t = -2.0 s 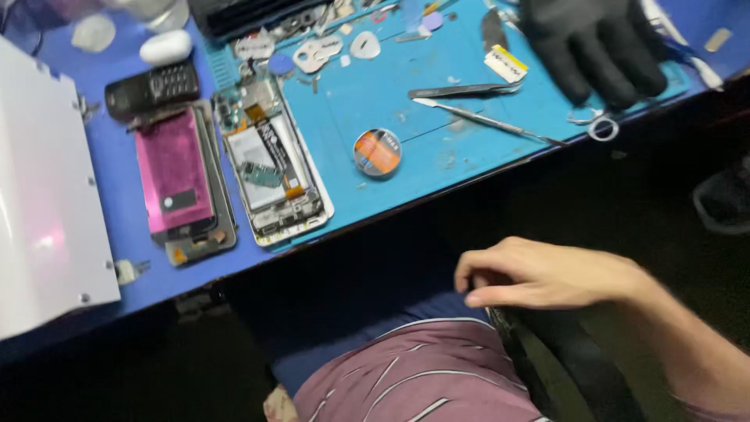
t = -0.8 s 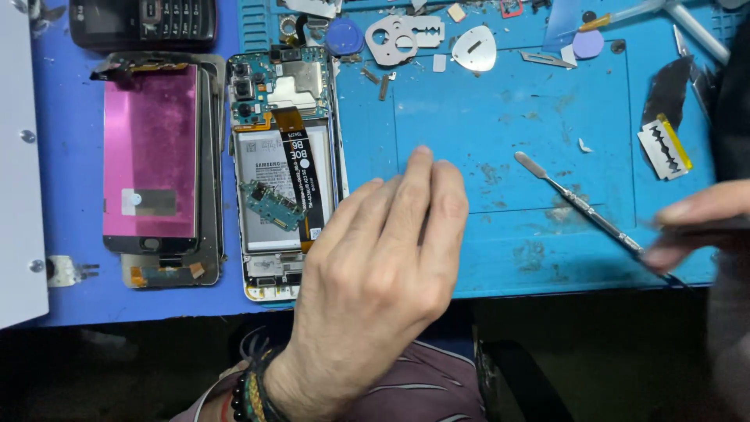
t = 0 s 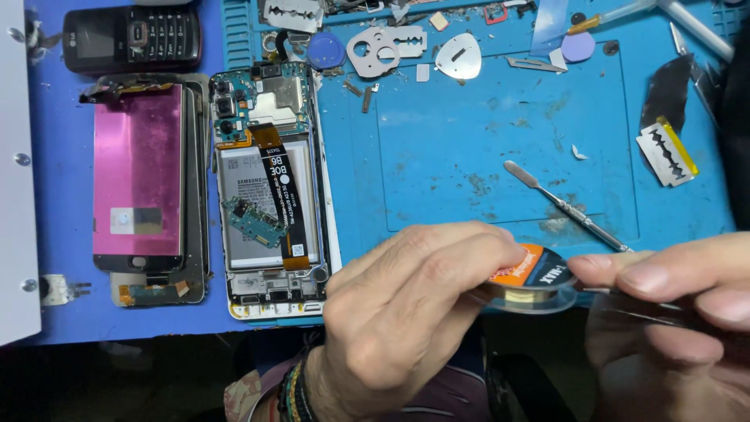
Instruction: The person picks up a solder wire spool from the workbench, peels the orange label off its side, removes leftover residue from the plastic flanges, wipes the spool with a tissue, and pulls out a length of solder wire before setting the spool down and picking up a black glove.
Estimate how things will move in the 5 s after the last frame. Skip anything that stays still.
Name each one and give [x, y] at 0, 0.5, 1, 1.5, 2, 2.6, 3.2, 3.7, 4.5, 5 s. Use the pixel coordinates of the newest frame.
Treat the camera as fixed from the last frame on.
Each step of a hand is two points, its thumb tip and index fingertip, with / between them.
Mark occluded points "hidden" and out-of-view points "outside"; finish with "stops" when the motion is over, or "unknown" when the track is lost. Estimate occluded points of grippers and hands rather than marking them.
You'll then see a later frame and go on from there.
clear plastic wire spool: [531, 281] [510, 311] [486, 289] [490, 288] [486, 297] [472, 265] [469, 259] [447, 237] [491, 251] [487, 261]
black curved tweezers: [674, 309] [659, 340] [634, 328] [617, 315] [608, 326] [591, 286] [572, 274] [559, 296] [530, 278] [527, 286]
round orange label with white backing: [533, 267] [514, 298] [487, 274] [493, 272] [488, 281] [478, 254] [479, 247] [446, 218] [503, 236] [503, 249]
left hand: [497, 268]/[516, 249] [507, 301]/[510, 276] [497, 293]/[481, 259] [495, 287]/[471, 263] [494, 288]/[462, 266] [479, 269]/[476, 249] [477, 271]/[468, 252] [479, 256]/[466, 201] [495, 254]/[478, 235] [497, 257]/[485, 242]
right hand: [677, 316]/[690, 274] [684, 342]/[669, 313] [680, 330]/[629, 298] [666, 319]/[598, 289] [633, 327]/[591, 294] [618, 312]/[660, 281] [607, 312]/[639, 272] [558, 334]/[596, 293] [522, 323]/[556, 291] [518, 330]/[540, 297]

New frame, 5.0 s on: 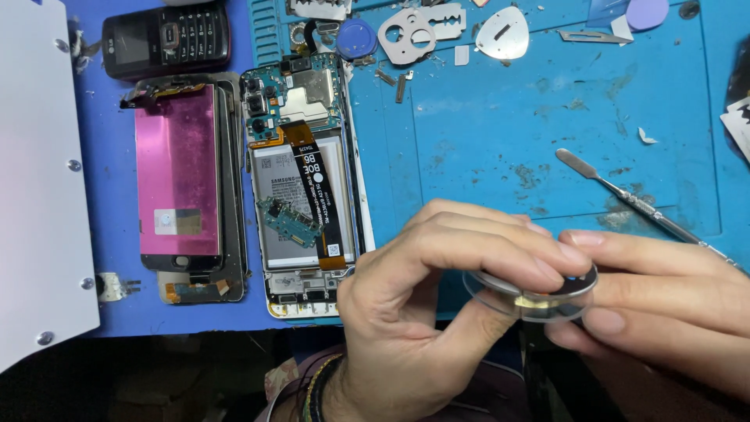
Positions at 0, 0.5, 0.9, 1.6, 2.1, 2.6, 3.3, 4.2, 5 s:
clear plastic wire spool: [532, 288] [529, 272] [519, 271] [510, 281] [523, 283] [530, 286] [530, 282] [527, 290] [531, 290]
black curved tweezers: [582, 324] [591, 318] [606, 337] hidden hidden hidden hidden [584, 319] [590, 323]
round orange label with white backing: [555, 281] [556, 250] [530, 256] [520, 264] [560, 265] [536, 280] [553, 273] [527, 274] [536, 276]
left hand: [547, 290]/[533, 275] [535, 276]/[521, 266] [516, 279]/[479, 245] [512, 286]/[475, 257] [535, 281]/[538, 256] [541, 277]/[468, 214] [554, 281]/[546, 254] [556, 285]/[511, 237] [539, 282]/[507, 250]
right hand: [562, 348]/[593, 318] [572, 346]/[624, 329] [597, 361]/[620, 318] [601, 354]/[600, 320] [563, 351]/[584, 323] [567, 361]/[584, 332] [598, 356]/[599, 328] [617, 373]/[627, 328] [690, 363]/[624, 323]

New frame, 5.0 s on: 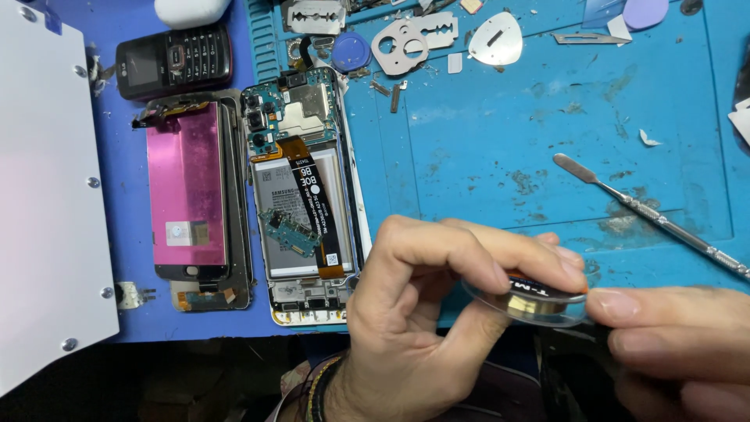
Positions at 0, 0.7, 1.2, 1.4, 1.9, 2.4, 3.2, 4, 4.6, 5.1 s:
clear plastic wire spool: [527, 301] [538, 308] [532, 298] [531, 298] [534, 294] [509, 281] [536, 300] [545, 322] [565, 307] [568, 306]
black curved tweezers: [598, 335] [661, 339] [642, 326] [641, 326] [644, 323] [651, 321] [649, 338] [655, 342] [668, 348] [678, 351]
round orange label with white backing: [533, 287] [540, 298] [543, 288] [541, 286] [545, 283] [511, 268] [537, 285] [554, 307] [567, 292] [571, 290]
left hand: [526, 295]/[486, 264] [534, 292]/[476, 247] [522, 289]/[480, 235] [521, 287]/[482, 231] [523, 284]/[482, 227] [535, 281]/[508, 224] [535, 297]/[491, 251] [535, 309]/[486, 274] [541, 302]/[500, 280] [543, 301]/[503, 278]
right hand: [705, 381]/[634, 336] [682, 349]/[680, 310] [648, 353]/[701, 327] [647, 339]/[683, 317] [673, 316]/[668, 303] [705, 316]/[668, 301] [687, 337]/[648, 303] [658, 332]/[629, 338] [742, 364]/[687, 326] outside/[691, 329]

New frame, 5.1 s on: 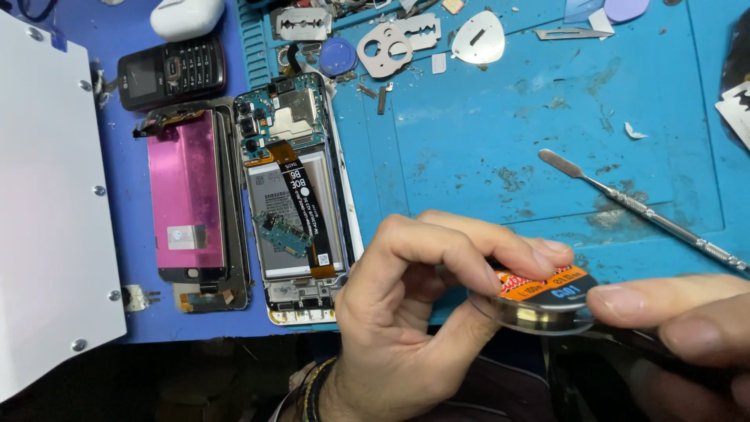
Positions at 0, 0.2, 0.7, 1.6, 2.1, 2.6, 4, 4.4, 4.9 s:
clear plastic wire spool: [539, 300] [540, 297] [532, 334] [536, 330] [562, 315] [606, 298] [680, 311] outside [660, 305]
black curved tweezers: [656, 346] [717, 356] [576, 211] stops
round orange label with white backing: [543, 285] [550, 285] [536, 328] [531, 325] [558, 314] [595, 314] [551, 282] [546, 247] [488, 232]
left hand: [518, 296]/[477, 273] [520, 299]/[478, 264] [538, 326]/[466, 307] [545, 330]/[521, 340] [574, 414]/[565, 398] [558, 377]/[563, 341] [488, 258]/[502, 253] [494, 263]/[513, 246] [579, 340]/[606, 314]
right hand: [747, 359]/[680, 327] outside/[714, 299] [695, 267]/[730, 199] [678, 316]/[710, 298] [576, 381]/[658, 212] [590, 390]/[715, 258] [691, 390]/[745, 217] [725, 373]/outside [672, 414]/outside

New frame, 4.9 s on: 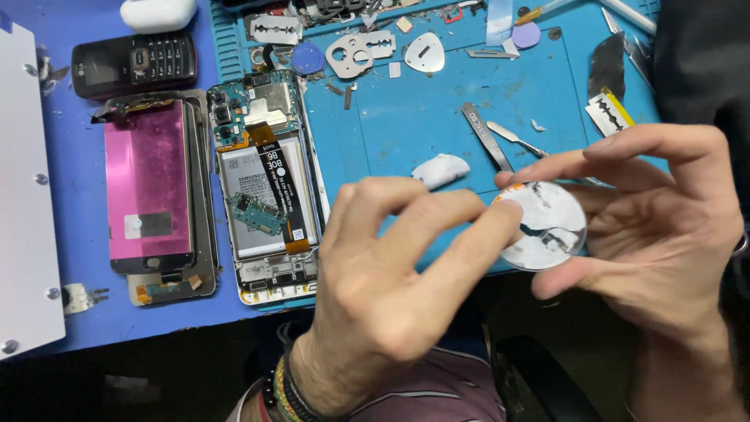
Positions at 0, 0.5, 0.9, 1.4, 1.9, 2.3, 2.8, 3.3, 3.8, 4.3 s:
clear plastic wire spool: [539, 226] [513, 225] [535, 246] [574, 247] [559, 254] [540, 269] [556, 260] [555, 256] [516, 249] [480, 211]
small white paper scrap: hidden hidden [465, 175] [469, 194] [474, 215] hidden hidden hidden hidden hidden
left hand: [498, 234]/[511, 205] [538, 240]/[495, 201] [446, 194]/[448, 170] [433, 227]/[461, 187] [453, 231]/[476, 167] [434, 270]/[428, 277] [443, 211]/[495, 164] [444, 222]/[498, 160] [536, 297]/[499, 182] [507, 241]/[468, 159]
right hand: [553, 297]/[617, 151] [530, 286]/[578, 172] [566, 305]/[611, 179] [626, 288]/[632, 182] [637, 282]/[625, 178] [610, 291]/[603, 187] [634, 269]/[604, 180] [621, 276]/[597, 180] [576, 266]/[570, 194] [537, 205]/[553, 192]

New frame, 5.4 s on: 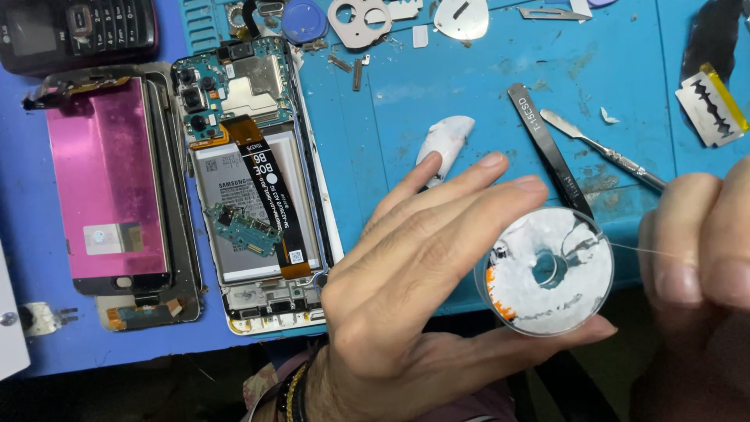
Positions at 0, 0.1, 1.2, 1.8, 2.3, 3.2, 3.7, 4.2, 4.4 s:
clear plastic wire spool: [547, 271] [545, 272] [554, 274] [557, 277] [513, 263] [517, 274] [514, 272] [506, 274] [505, 272]
left hand: [592, 333]/[536, 205] [589, 332]/[534, 206] [599, 334]/[543, 217] [615, 377]/[541, 210] [503, 268]/[515, 276] [503, 277]/[509, 288] [502, 272]/[480, 328] [487, 270]/[451, 340] [485, 271]/[452, 336]
right hand: outside/[748, 272] outside/[742, 273] [676, 221]/[656, 219] [668, 233]/[662, 216] [668, 266]/[632, 269] [616, 243]/[615, 222] [602, 246]/[613, 223] [604, 242]/[609, 221] [605, 241]/[607, 222]

